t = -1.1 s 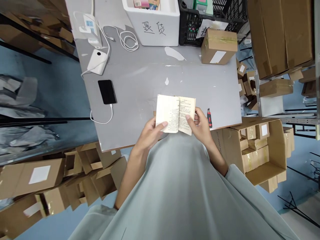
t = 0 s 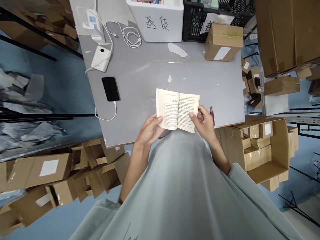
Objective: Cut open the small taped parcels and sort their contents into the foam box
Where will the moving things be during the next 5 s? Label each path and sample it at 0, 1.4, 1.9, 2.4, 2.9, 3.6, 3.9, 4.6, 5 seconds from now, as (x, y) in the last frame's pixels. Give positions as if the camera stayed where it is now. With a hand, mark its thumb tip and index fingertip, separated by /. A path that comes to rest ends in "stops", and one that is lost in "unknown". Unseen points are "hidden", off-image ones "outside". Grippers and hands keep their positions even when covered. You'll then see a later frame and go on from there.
small paperback book: (178, 111) (159, 8) outside stops
opened small cardboard box: (164, 112) (164, 112) (164, 112) (168, 117) (140, 141) (88, 193) (91, 188) (91, 188) hidden
left hand: (164, 116)/(169, 111) outside (139, 92)/(144, 101) (159, 122)/(154, 121) (125, 165)/(120, 164) outside outside/(73, 239) (98, 158)/(105, 151) (176, 122)/(174, 118)
right hand: (189, 112)/(188, 106) outside (194, 99)/(196, 101) (179, 119)/(180, 116) (142, 147)/(148, 135) (40, 231)/(50, 212) (61, 213)/(75, 198) (135, 152)/(143, 144) (188, 122)/(188, 120)

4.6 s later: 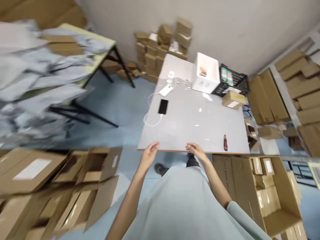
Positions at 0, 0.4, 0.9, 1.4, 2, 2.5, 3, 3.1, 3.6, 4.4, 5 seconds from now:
narrow taped parcel: hidden (257, 163) (257, 163) (257, 163) (257, 163) (257, 163) (250, 159) (252, 160) (267, 160) (243, 136) (241, 136)
left hand: (161, 145)/(160, 144) (215, 131)/(210, 130) (237, 136)/(232, 135) (256, 159)/(250, 157) (271, 176)/(262, 173) (263, 170)/(259, 169) (257, 164)/(255, 164) (257, 165)/(254, 164) (269, 164)/(263, 160) (253, 148)/(249, 147) (257, 165)/(257, 165)
right hand: (187, 146)/(187, 145) (220, 135)/(217, 135) (242, 141)/(240, 142) (265, 185)/(258, 186) (263, 180)/(262, 178) (266, 174)/(264, 173) (249, 167)/(254, 162) (250, 168)/(255, 163) (265, 169)/(274, 166) (251, 152)/(251, 149) (265, 166)/(267, 166)

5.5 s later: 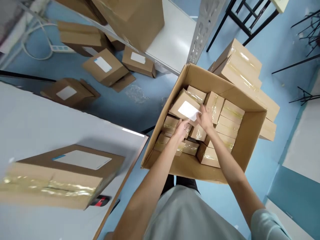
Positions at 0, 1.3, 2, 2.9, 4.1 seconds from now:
small taped parcel with white label: (187, 109) (46, 223) (56, 225) stops
small parcel with shiny tape: (166, 144) hidden (174, 145) (170, 143) outside
left hand: (190, 119)/(188, 117) outside (176, 153)/(175, 144) (169, 149)/(168, 141) outside
right hand: (198, 112)/(199, 104) (75, 239)/(57, 237) (182, 154)/(183, 143) (177, 155)/(175, 140) unknown

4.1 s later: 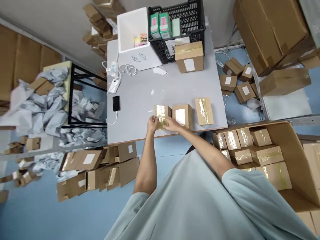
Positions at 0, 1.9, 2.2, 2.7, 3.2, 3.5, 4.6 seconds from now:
wide taped parcel: (268, 155) (267, 155) (269, 155) (275, 159) (265, 170) (253, 170) (112, 122)
left hand: (158, 115)/(154, 113) (247, 153)/(250, 149) (250, 153)/(252, 149) (254, 156)/(259, 153) (260, 165)/(266, 162) (244, 157)/(252, 151) (118, 126)/(118, 123)

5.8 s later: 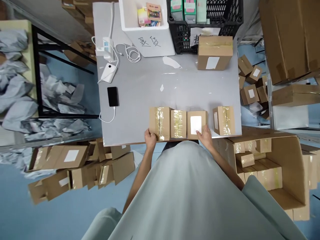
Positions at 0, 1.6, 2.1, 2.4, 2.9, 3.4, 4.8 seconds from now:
narrow taped parcel: (224, 121) (203, 112) (193, 102) (186, 86) (188, 76) (189, 61) (189, 61)
small taped parcel with white label: (197, 125) (186, 121) (176, 111) (169, 94) (172, 83) (173, 68) (173, 68)
small parcel with shiny tape: (178, 124) (170, 122) (160, 112) (152, 95) (156, 83) (156, 69) (156, 69)
wide taped parcel: hidden (150, 120) (140, 112) (131, 93) (134, 79) (135, 65) (135, 65)
right hand: (196, 129)/(205, 123) (196, 122)/(213, 114) (191, 112)/(206, 105) (188, 92)/(200, 90) (185, 87)/(203, 88) (195, 74)/(208, 68) (213, 80)/(216, 65)

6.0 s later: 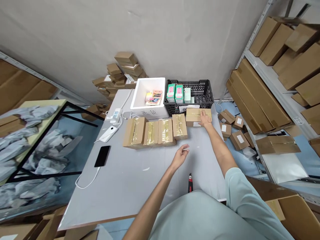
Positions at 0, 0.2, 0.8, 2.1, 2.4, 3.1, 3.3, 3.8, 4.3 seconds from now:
long taped parcel with white label: (198, 117) (198, 117) (199, 121) (143, 201) (145, 199) (143, 205) (146, 204) (154, 191) (153, 186)
left hand: (189, 150)/(189, 145) (191, 134)/(191, 130) (193, 148)/(194, 144) (129, 203)/(132, 197) (126, 210)/(133, 199) (125, 203)/(133, 196) (131, 195)/(136, 197) (134, 196)/(139, 194) (131, 200)/(138, 200)
right hand: (198, 124)/(201, 111) (199, 125)/(200, 109) (202, 129)/(203, 113) (149, 218)/(149, 192) (159, 220)/(173, 196) (156, 211)/(170, 187) (160, 201)/(173, 181) (168, 200)/(179, 184) (164, 208)/(170, 194)

